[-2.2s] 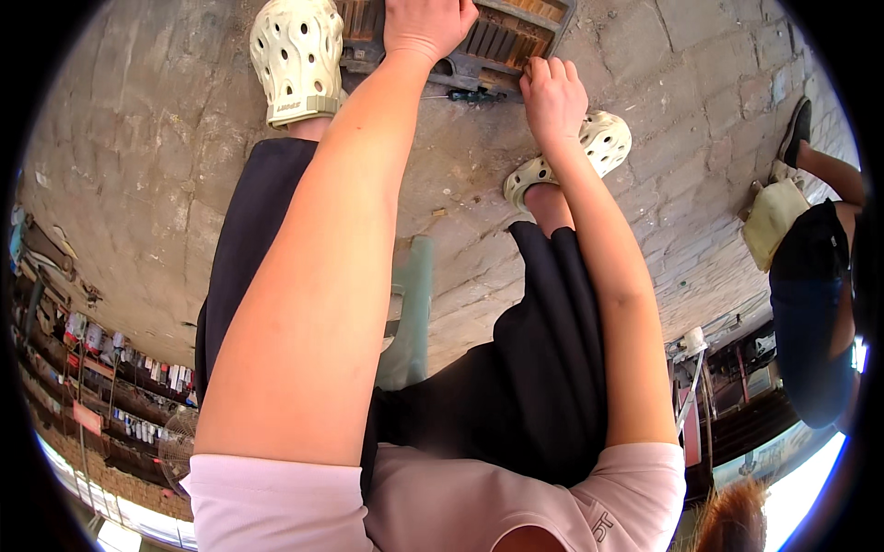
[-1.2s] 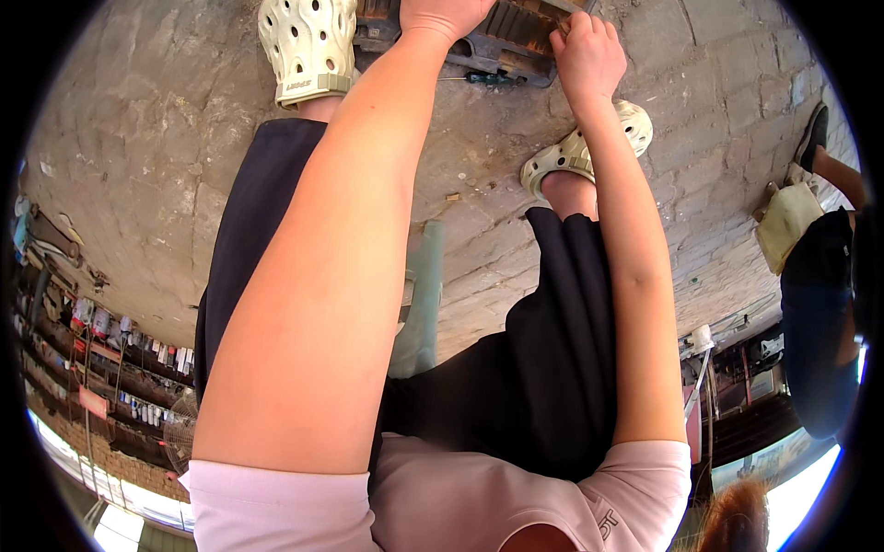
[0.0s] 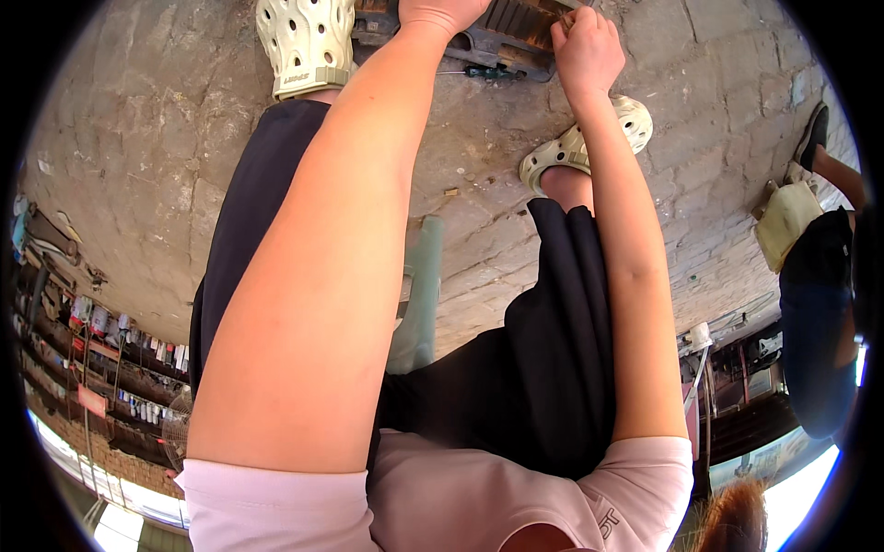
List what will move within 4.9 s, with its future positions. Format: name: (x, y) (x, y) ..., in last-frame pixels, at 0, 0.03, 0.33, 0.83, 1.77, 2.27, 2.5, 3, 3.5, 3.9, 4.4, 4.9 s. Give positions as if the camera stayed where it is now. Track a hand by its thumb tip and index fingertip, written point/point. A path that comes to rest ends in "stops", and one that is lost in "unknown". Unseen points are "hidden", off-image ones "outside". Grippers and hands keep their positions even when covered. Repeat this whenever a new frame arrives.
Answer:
crumpled brown rag: (566, 22) (564, 24) (590, 21) (605, 73) (621, 78) (639, 81) (602, 62) (545, 51) (540, 51) (546, 44) (544, 51) (560, 30)
right hand: (553, 28)/(569, 25) (552, 30)/(568, 27) (574, 16)/(589, 18) (647, 86)/(618, 50) (674, 109)/(656, 85) (661, 91)/(665, 78) (596, 47)/(606, 39) (541, 68)/(550, 43) (537, 65)/(546, 43) (542, 53)/(554, 43) (541, 55)/(555, 45) (549, 43)/(560, 32)

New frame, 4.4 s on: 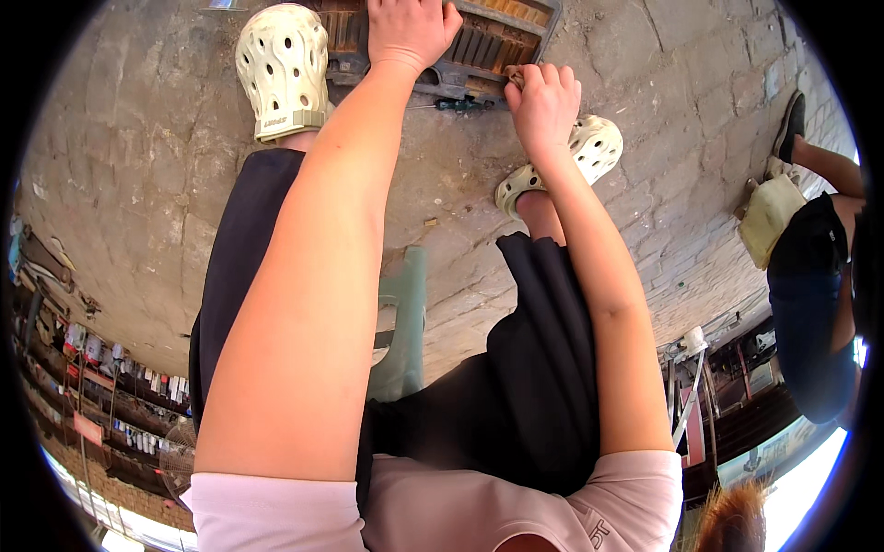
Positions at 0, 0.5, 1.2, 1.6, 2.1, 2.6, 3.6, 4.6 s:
crumpled brown rag: (515, 76) (530, 54) (540, 42) (566, 81) (557, 79) (515, 73) (527, 52) (529, 39)
right hand: (512, 80)/(525, 69) (520, 68)/(530, 56) (535, 48)/(544, 39) (597, 81)/(578, 66) (541, 68)/(554, 63) (505, 77)/(516, 61) (512, 52)/(531, 43) (510, 36)/(526, 38)

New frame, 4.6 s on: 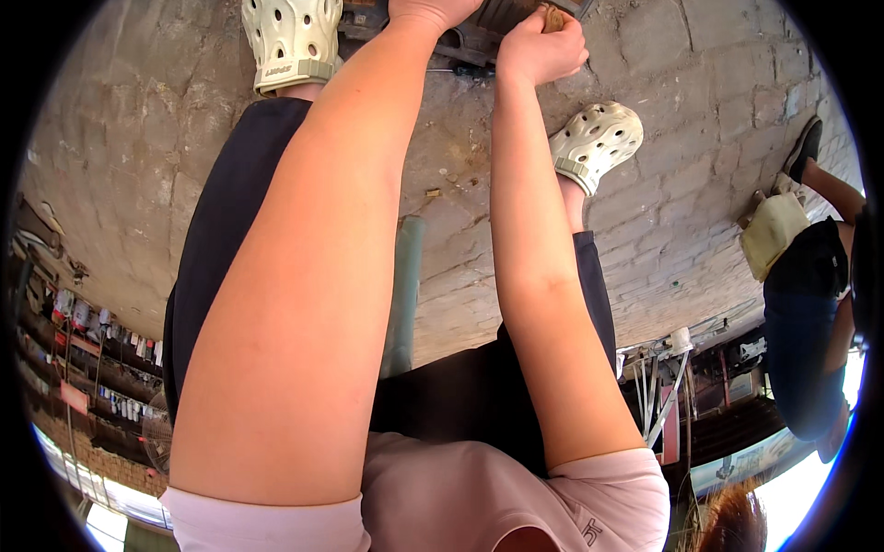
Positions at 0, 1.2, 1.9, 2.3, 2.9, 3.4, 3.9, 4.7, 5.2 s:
crumpled brown rag: (552, 19) (545, 58) (542, 47) (551, 34) (531, 45) (555, 35) (533, 55) (572, 55) (548, 71)
right hand: (533, 13)/(549, 17) (544, 44)/(555, 52) (532, 45)/(551, 44) (538, 35)/(557, 31) (530, 48)/(542, 38) (546, 41)/(558, 28) (533, 57)/(543, 47) (592, 42)/(591, 40) (587, 72)/(574, 54)

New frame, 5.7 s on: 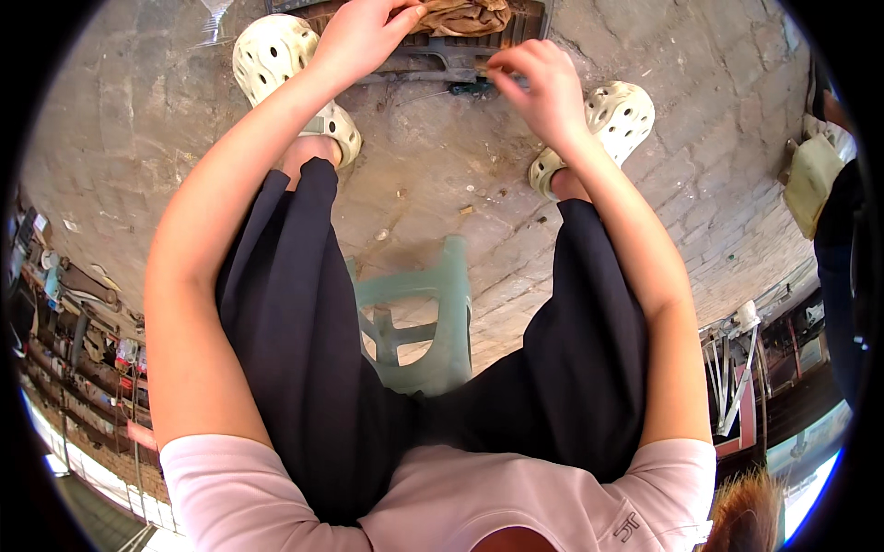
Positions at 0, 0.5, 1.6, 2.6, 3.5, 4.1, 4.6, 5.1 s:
crumpled brown rag: (463, 15) (464, 11) (492, 32) (500, 31) (501, 29) (505, 31) (510, 30) (498, 27)
green and black screwdriver: (466, 88) hidden (606, 72) hidden hidden hidden hidden hidden
left hand: (413, 15)/(406, 6) (437, 28)/outside (478, 24)/(478, 10) (481, 31)/(495, 7) (483, 33)/(480, 8) (490, 36)/(484, 10) (488, 28)/(484, 2) (489, 29)/(484, 2)
right hand: (494, 73)/(497, 62) (474, 105)/(470, 92) (601, 74)/(603, 60) (546, 18)/(553, 13) outside outside outside outside

